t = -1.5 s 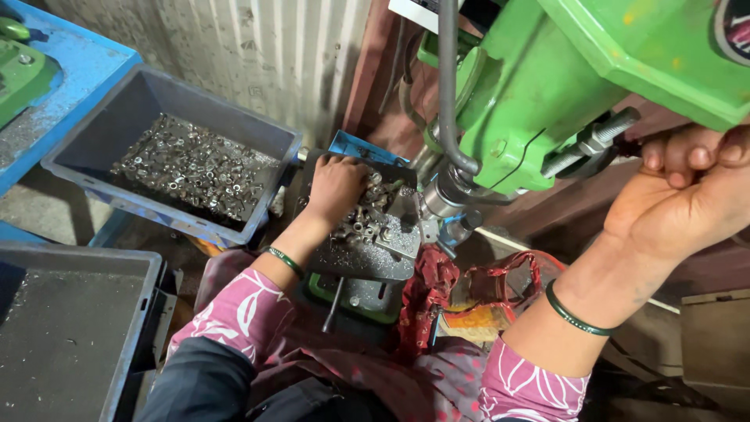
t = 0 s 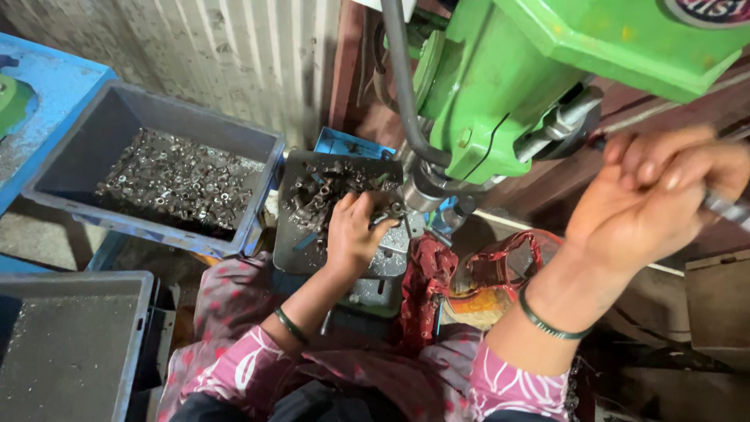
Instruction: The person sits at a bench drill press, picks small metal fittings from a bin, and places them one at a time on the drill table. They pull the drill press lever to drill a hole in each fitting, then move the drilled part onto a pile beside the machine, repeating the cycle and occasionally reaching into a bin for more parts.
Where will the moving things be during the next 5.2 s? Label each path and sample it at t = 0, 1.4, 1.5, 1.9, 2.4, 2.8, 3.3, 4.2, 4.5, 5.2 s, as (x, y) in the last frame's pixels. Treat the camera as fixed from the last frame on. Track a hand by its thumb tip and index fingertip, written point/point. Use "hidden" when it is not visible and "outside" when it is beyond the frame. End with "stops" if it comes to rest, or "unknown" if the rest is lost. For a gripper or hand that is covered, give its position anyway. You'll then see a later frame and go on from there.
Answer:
drill press feed lever: (694, 193) (691, 88) (686, 90) (687, 96) (679, 231) (668, 230) (700, 108) (692, 101) (684, 107) (678, 111)
small metal fitting: hidden hidden (387, 208) (394, 210) (394, 208) (393, 207) (401, 204) hidden hidden hidden
small metal fitting: hidden hidden hidden hidden hidden hidden hidden hidden (341, 178) (380, 210)
left hand: (397, 224)/(387, 199) (388, 203)/(380, 206) (379, 209)/(374, 206) (387, 222)/(383, 211) (387, 211)/(382, 194) (352, 204)/(351, 184) (396, 210)/(390, 194) (369, 186)/(357, 178) (341, 179)/(349, 173) (385, 220)/(378, 201)
right hand: (688, 173)/(662, 186) (736, 69)/(708, 94) (732, 75)/(704, 99) (733, 81)/(706, 104) (674, 207)/(659, 210) (659, 220)/(644, 220) (741, 99)/(706, 133) (739, 97)/(707, 125) (725, 102)/(692, 134) (726, 112)/(689, 139)

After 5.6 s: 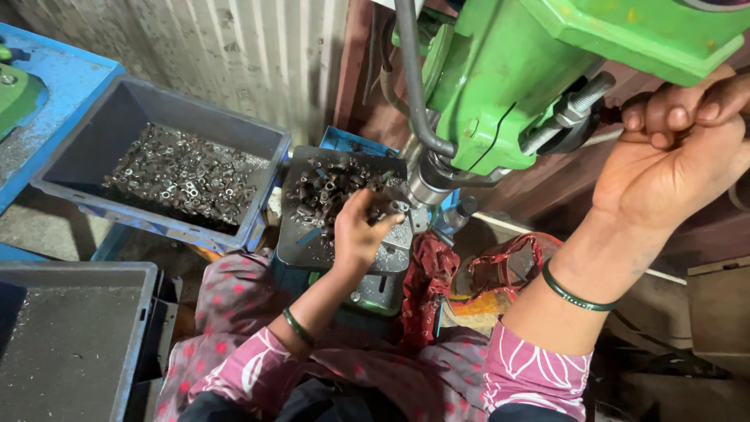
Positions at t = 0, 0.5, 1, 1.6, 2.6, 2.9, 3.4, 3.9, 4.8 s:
drill press feed lever: (680, 114) (680, 117) (682, 121) (669, 230) (670, 199) (649, 223) (645, 222) (711, 147) (701, 130)
left hand: (400, 220)/(386, 204) (403, 219)/(390, 200) (407, 218)/(392, 204) (403, 220)/(394, 197) (358, 220)/(355, 205) (357, 220)/(354, 208) (344, 210)/(342, 199) (392, 199)/(389, 207) (377, 218)/(375, 208)
right hand: (725, 119)/(687, 144) (726, 127)/(687, 149) (723, 142)/(682, 161) (660, 216)/(632, 233) outside/(713, 293) outside/(692, 319) outside/(685, 309) outside outside

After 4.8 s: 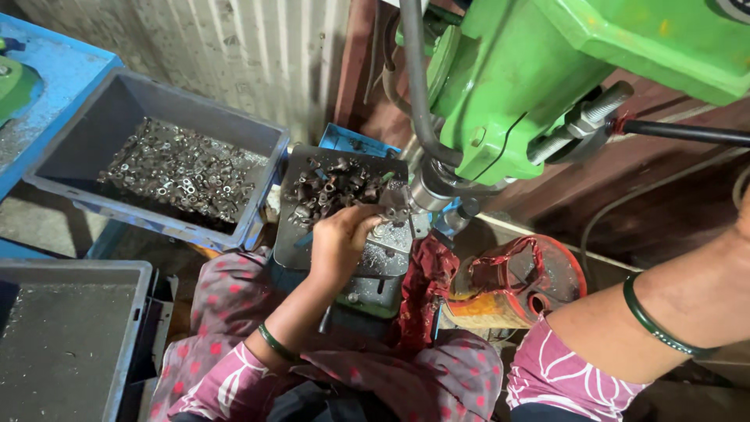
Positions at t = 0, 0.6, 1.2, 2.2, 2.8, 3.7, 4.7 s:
drill press feed lever: (709, 136) (695, 187) (651, 231) (695, 148) (701, 143) hidden (650, 239)
small metal fitting: hidden hidden hidden hidden (371, 210) (388, 220) (393, 208)
left hand: (377, 219)/(375, 209) (385, 211)/(390, 195) (359, 202)/(359, 183) (361, 210)/(373, 189) (380, 223)/(372, 197) (388, 227)/(377, 208) (368, 208)/(359, 179)
right hand: outside outside/(745, 271) outside/(700, 335) outside/(745, 221) outside unknown

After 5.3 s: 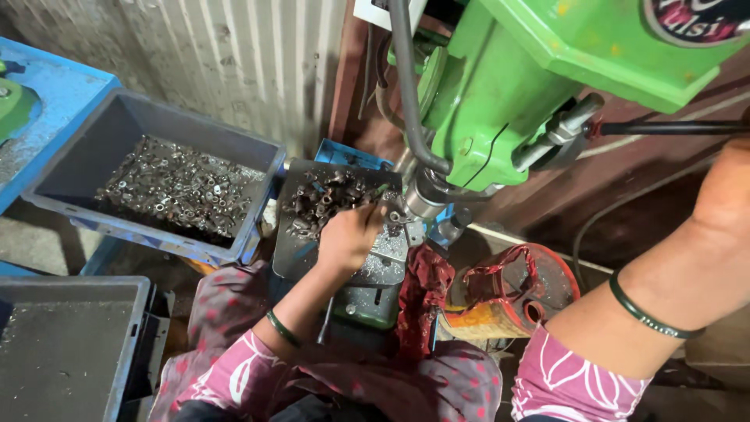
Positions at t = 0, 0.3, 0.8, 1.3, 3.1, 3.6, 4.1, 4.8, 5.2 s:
drill press feed lever: (694, 127) (688, 135) (689, 139) (635, 232) hidden (665, 139) (674, 183) (668, 202) (676, 139)
small metal fitting: hidden (373, 221) (392, 219) (391, 218) hidden hidden hidden hidden hidden
small metal fitting: hidden hidden hidden hidden (316, 188) (396, 219) (397, 219) (394, 223) hidden
left hand: (380, 209)/(374, 219) (368, 222)/(368, 214) (386, 227)/(386, 215) (383, 226)/(383, 212) (311, 192)/(315, 184) (401, 231)/(393, 214) (401, 231)/(390, 215) (385, 219)/(378, 218) (379, 221)/(371, 217)
right hand: outside outside/(741, 175) outside/(742, 199) outside/(689, 329) unknown

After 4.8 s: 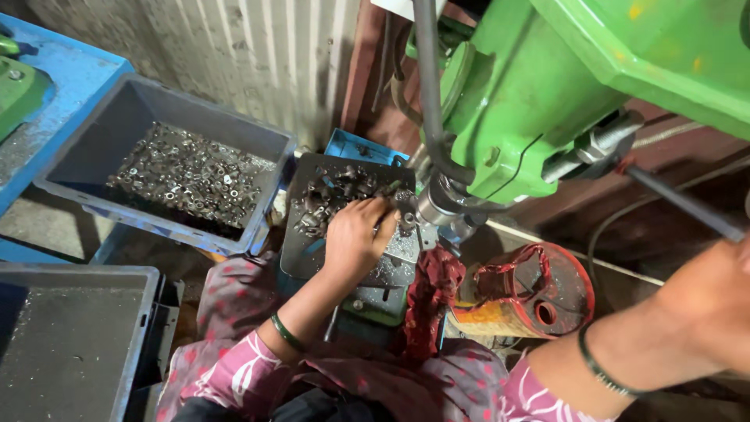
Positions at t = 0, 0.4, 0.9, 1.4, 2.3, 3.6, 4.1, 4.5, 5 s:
drill press feed lever: (701, 211) (719, 145) (710, 177) (710, 192) hidden (724, 142) (719, 172) (719, 170) (725, 166)
left hand: (396, 215)/(389, 214) (390, 218)/(382, 213) (397, 236)/(390, 225) (396, 226)/(395, 213) (363, 202)/(362, 189) (395, 237)/(387, 228) (397, 236)/(389, 227) (393, 231)/(392, 217) (398, 225)/(393, 208)
right hand: outside/(749, 306) outside outside outside unknown

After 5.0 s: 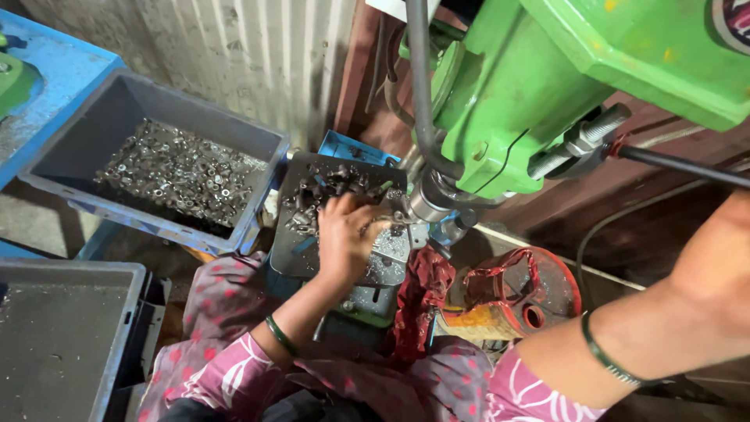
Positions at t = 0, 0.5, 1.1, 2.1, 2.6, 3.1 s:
drill press feed lever: (703, 171) (647, 243) (706, 118) (713, 118) (697, 178) (637, 240)
left hand: (389, 226)/(384, 209) (370, 214)/(356, 183) (380, 196)/(374, 204) (389, 233)/(383, 220) (379, 222)/(381, 212) (378, 223)/(378, 213)
right hand: outside (740, 381)/(690, 357) outside outside outside outside/(678, 344)

